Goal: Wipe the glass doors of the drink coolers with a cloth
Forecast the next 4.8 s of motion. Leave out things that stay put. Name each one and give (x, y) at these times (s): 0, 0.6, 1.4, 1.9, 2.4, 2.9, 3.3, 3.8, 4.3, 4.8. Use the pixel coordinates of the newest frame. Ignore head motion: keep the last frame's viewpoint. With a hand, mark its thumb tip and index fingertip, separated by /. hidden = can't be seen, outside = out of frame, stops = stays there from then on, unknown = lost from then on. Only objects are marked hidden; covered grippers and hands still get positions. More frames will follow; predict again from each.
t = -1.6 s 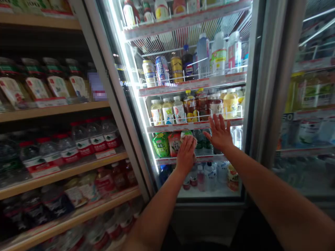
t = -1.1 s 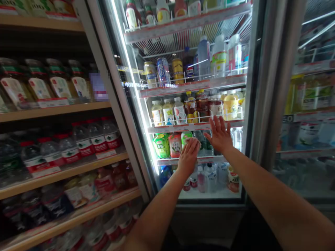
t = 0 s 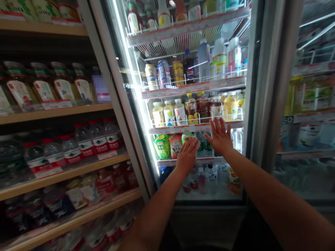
small light-colored cloth: (191, 146) (189, 138) (198, 127) (191, 134) (185, 131) (177, 134) (173, 133) (177, 137) (194, 147) (206, 163)
left hand: (193, 154)/(199, 143) (190, 146)/(195, 134) (200, 134)/(207, 123) (192, 140)/(198, 128) (187, 137)/(193, 125) (179, 137)/(182, 125) (173, 135)/(176, 124) (180, 142)/(183, 130) (194, 155)/(202, 145) (210, 168)/(215, 163)

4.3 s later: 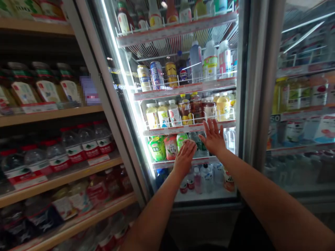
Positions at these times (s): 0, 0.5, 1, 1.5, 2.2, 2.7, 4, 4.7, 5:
small light-colored cloth: (189, 148) (201, 163) (185, 136) (184, 132) (191, 119) (183, 120) (190, 125) (185, 133) (188, 141)
left hand: (189, 156)/(196, 146) (205, 168)/(210, 163) (185, 143)/(194, 136) (185, 139)/(194, 129) (191, 130)/(200, 118) (185, 131)/(191, 117) (188, 134)/(197, 124) (186, 141)/(194, 132) (187, 148)/(195, 140)
right hand: (200, 135)/(204, 121) (200, 135)/(204, 121) (200, 135)/(204, 121) (199, 136)/(204, 121) (199, 136)/(204, 122) (198, 140)/(202, 124) (200, 146)/(197, 130) (199, 143)/(207, 124) (205, 138)/(207, 125)

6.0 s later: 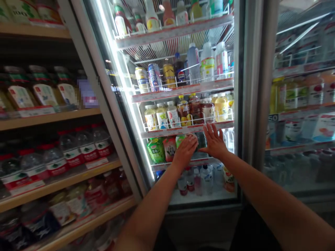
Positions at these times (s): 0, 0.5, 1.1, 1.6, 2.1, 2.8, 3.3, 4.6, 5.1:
small light-colored cloth: (191, 142) (173, 132) (178, 124) (189, 125) (185, 122) (177, 135) (166, 135) (172, 149) (171, 145)
left hand: (190, 149)/(198, 142) (176, 137)/(180, 125) (180, 131)/(187, 121) (191, 133)/(199, 125) (187, 130)/(194, 121) (178, 141)/(186, 132) (169, 140)/(170, 128) (155, 147)/(151, 137) (155, 147)/(150, 137)
right hand: (198, 147)/(204, 126) (198, 150)/(196, 133) (199, 149)/(195, 137) (200, 149)/(195, 141) (201, 149)/(195, 141) (201, 149)/(195, 141) (200, 150)/(194, 141) (176, 155)/(166, 150) (175, 152)/(165, 145)

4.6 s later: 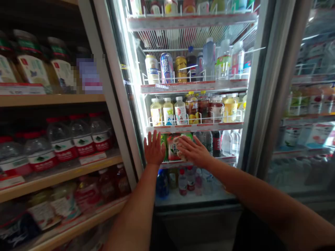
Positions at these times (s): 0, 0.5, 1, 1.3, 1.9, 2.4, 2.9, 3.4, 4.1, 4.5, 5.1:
small light-colored cloth: (182, 146) (182, 142) (186, 141) (186, 146) (189, 141) (190, 140) (186, 138) (202, 138) (232, 124) (230, 122) (216, 121)
right hand: (186, 153)/(177, 146) (186, 150)/(177, 141) (191, 150)/(181, 142) (191, 153)/(182, 145) (191, 151)/(184, 141) (191, 149)/(184, 140) (190, 147)/(183, 137) (205, 143)/(198, 134) (231, 128)/(232, 115) (230, 126)/(229, 113) (217, 126)/(215, 114)

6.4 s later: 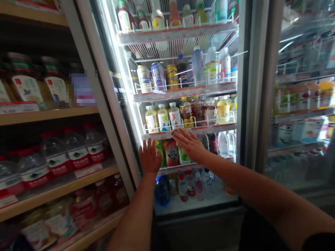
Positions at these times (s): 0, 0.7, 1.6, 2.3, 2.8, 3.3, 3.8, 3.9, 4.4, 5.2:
small light-colored cloth: (178, 136) (188, 118) (227, 139) (198, 125) (176, 138) (189, 123) (223, 125) (225, 128) (226, 145) (216, 128)
right hand: (181, 146)/(172, 136) (191, 128)/(184, 115) (226, 141)/(226, 130) (198, 132)/(194, 119) (180, 147)/(171, 138) (192, 132)/(185, 121) (221, 130)/(221, 117) (223, 132)/(223, 119) (225, 149)/(224, 137) (216, 133)/(214, 120)

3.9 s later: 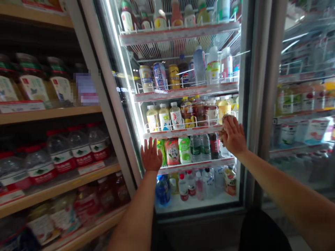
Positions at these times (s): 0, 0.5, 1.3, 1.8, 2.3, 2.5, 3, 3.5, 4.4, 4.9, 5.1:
small light-colored cloth: (226, 128) (226, 145) (217, 128) (180, 121) (169, 133) (199, 130) (230, 152) (208, 147) (177, 171) (178, 137) (186, 123)
right hand: (223, 132)/(224, 119) (226, 149)/(225, 137) (217, 133)/(215, 120) (181, 129)/(173, 117) (176, 142)/(165, 134) (199, 137)/(193, 126) (230, 156)/(227, 144) (209, 152)/(204, 140) (184, 176)/(173, 177) (181, 145)/(171, 138) (188, 129)/(179, 119)

